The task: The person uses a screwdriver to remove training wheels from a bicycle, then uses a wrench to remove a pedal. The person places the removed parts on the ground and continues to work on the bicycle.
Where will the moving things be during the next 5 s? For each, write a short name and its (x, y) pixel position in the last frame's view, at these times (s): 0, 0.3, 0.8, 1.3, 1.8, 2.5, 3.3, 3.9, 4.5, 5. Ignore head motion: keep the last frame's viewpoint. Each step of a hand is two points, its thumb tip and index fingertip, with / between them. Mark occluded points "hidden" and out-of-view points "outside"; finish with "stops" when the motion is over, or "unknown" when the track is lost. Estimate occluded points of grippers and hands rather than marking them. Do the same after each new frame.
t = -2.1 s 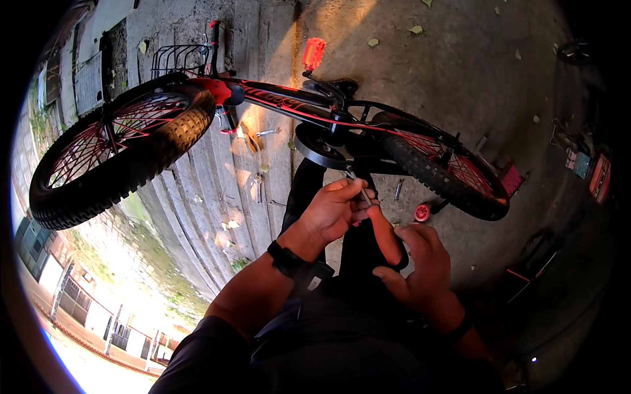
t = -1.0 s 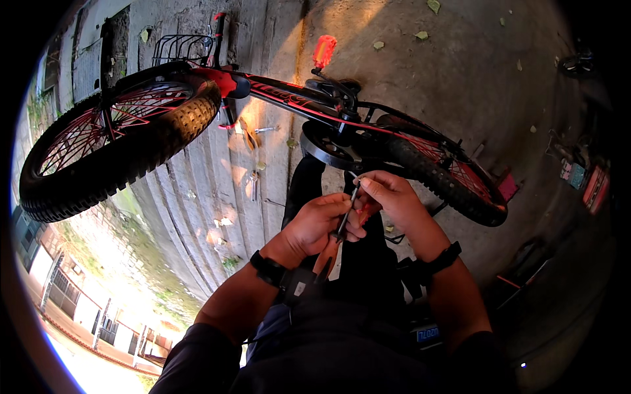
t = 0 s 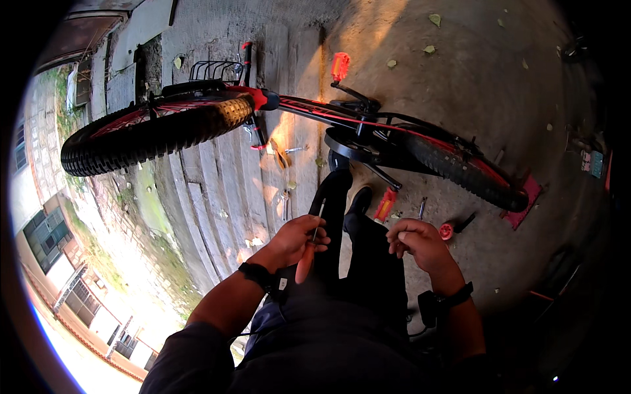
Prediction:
orange-handled screwdriver: (311, 246) (347, 263) (338, 249) (329, 176) (341, 142) (350, 126) (354, 125) (358, 125) stops
left hand: (316, 220)/(323, 224) (356, 246)/(361, 251) (320, 254)/(326, 253) (312, 172)/(321, 174) (321, 140)/(327, 140) (330, 124)/(341, 124) (333, 121)/(345, 122) (338, 121)/(349, 122) stops
right hand: (403, 236)/(391, 236) (373, 237)/(362, 239) (373, 227)/(364, 229) (360, 171)/(353, 166) (373, 146)/(365, 132) (378, 139)/(365, 127) (377, 140)/(366, 130) (373, 140)/(366, 136) (374, 140)/(367, 137) (372, 141)/(369, 140)

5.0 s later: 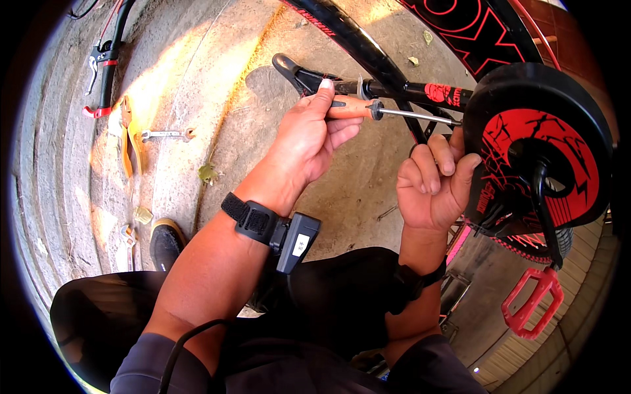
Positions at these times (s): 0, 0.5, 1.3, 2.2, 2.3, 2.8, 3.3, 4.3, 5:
left hand: (331, 85)/(357, 100) (332, 81)/(351, 89) (337, 88)/(358, 100) (345, 93)/(363, 114) (344, 93)/(362, 113) (342, 95)/(366, 116) (342, 92)/(368, 112) (340, 87)/(358, 110) (341, 87)/(356, 113)
right hand: (481, 158)/(460, 152) (482, 162)/(462, 134) (482, 162)/(463, 131) (480, 160)/(462, 156) (476, 155)/(460, 162) (457, 131)/(451, 154) (462, 132)/(453, 157) stops

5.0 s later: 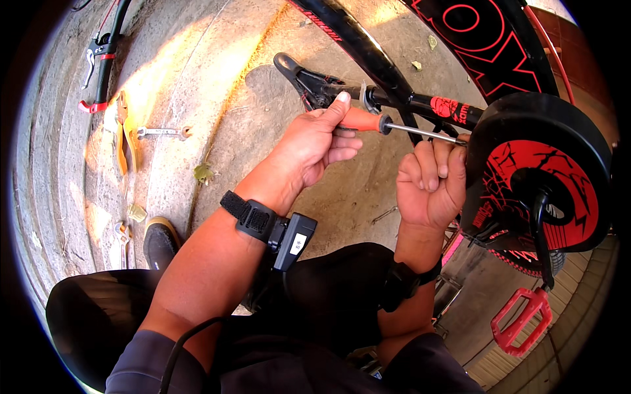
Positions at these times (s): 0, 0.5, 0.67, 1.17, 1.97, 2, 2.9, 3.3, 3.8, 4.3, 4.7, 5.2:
orange-handled screwdriver: (385, 124) (383, 116) (382, 110) (381, 120) (378, 124) (378, 125) (383, 117) (363, 122) (326, 116) (321, 109) (321, 108) (326, 112)
left hand: (344, 93)/(357, 119) (335, 86)/(352, 100) (328, 87)/(344, 90) (338, 90)/(346, 113) (334, 95)/(341, 121) (334, 96)/(341, 123) (327, 90)/(340, 113) (315, 96)/(325, 117) (288, 97)/(301, 115) (282, 91)/(290, 110) (280, 88)/(295, 109) (284, 90)/(299, 111)
right hand: (465, 151)/(452, 177) (465, 152)/(453, 175) (463, 151)/(453, 174) (463, 152)/(453, 175) (461, 148)/(454, 154) (461, 149)/(456, 146) (464, 149)/(454, 169) (459, 155)/(448, 152) (450, 152)/(439, 161) (450, 147)/(435, 165) (439, 138)/(434, 159) (442, 137)/(444, 152)

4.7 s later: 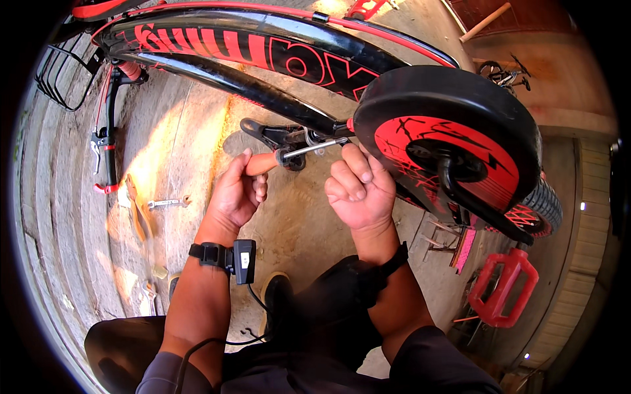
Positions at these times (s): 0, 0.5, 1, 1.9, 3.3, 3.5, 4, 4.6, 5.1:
orange-handled screwdriver: (281, 157) (286, 159) (260, 166) (239, 171) (238, 173) (232, 173) (272, 279) (412, 372) (432, 304)
left hand: (244, 150)/(260, 163) (247, 151)/(264, 164) (225, 158)/(243, 170) (204, 165)/(222, 176) (202, 169)/(219, 176) (201, 176)/(216, 181) (266, 307)/(268, 308) outside/(396, 391) (440, 258)/(430, 258)
right hand: (368, 148)/(370, 168) (368, 147)/(373, 159) (368, 141)/(361, 145) (367, 144)/(350, 135) (380, 136)/(334, 139) (365, 154)/(325, 150) (285, 280)/(276, 286) (418, 383)/(406, 389) (437, 316)/(422, 317)

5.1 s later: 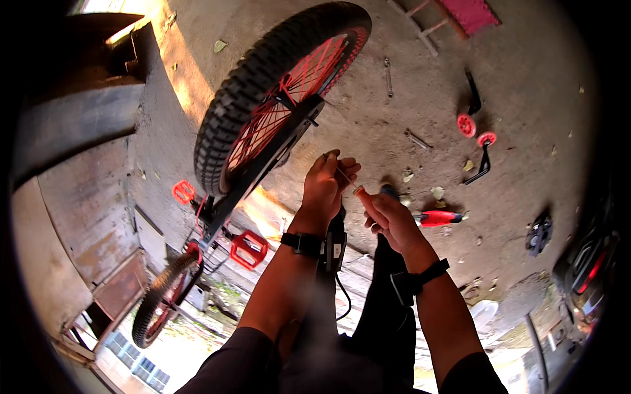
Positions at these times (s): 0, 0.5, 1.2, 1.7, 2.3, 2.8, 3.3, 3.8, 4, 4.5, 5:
orange-handled screwdriver: (361, 192) (341, 166) (337, 162) stops
left hand: (332, 155)/(339, 152) (316, 131)/(321, 127) (311, 129)/(315, 127) (312, 129)/(316, 127) (316, 128)/(319, 130) (315, 128)/(317, 129) (315, 128)/(317, 128) (314, 128)/(317, 125) (314, 129)/(317, 126) (316, 131)/(320, 134) (319, 135)/(324, 139)
right hand: (374, 199)/(366, 204) (361, 179)/(343, 174) (358, 169)/(340, 176) (357, 172)/(337, 176) (364, 164)/(346, 178) (364, 163)/(349, 184) (361, 168)/(349, 176) (356, 176)/(357, 174) (353, 174)/(351, 176) (367, 162)/(352, 168) (363, 171)/(352, 177)

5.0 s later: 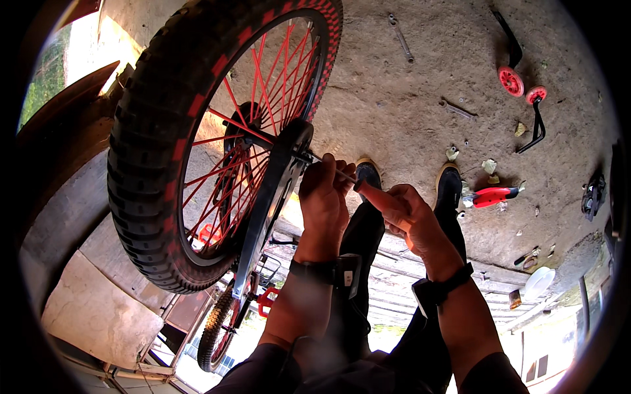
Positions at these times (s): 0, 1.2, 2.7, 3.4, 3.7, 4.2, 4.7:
orange-handled screwdriver: (360, 185) (362, 185) (360, 190) (370, 192) (398, 209) (453, 265) (505, 244)
left hand: (325, 159)/(333, 159) (328, 164)/(338, 162) (317, 162)/(326, 152) (311, 159)/(317, 150) (331, 181)/(339, 177) (374, 239)/(383, 241) (479, 301)/(481, 295)
right hand: (389, 198)/(379, 201) (400, 197)/(380, 198) (387, 205)/(376, 202) (397, 206)/(387, 203) (423, 222)/(413, 221) (471, 290)/(452, 277) (510, 267)/(490, 264)

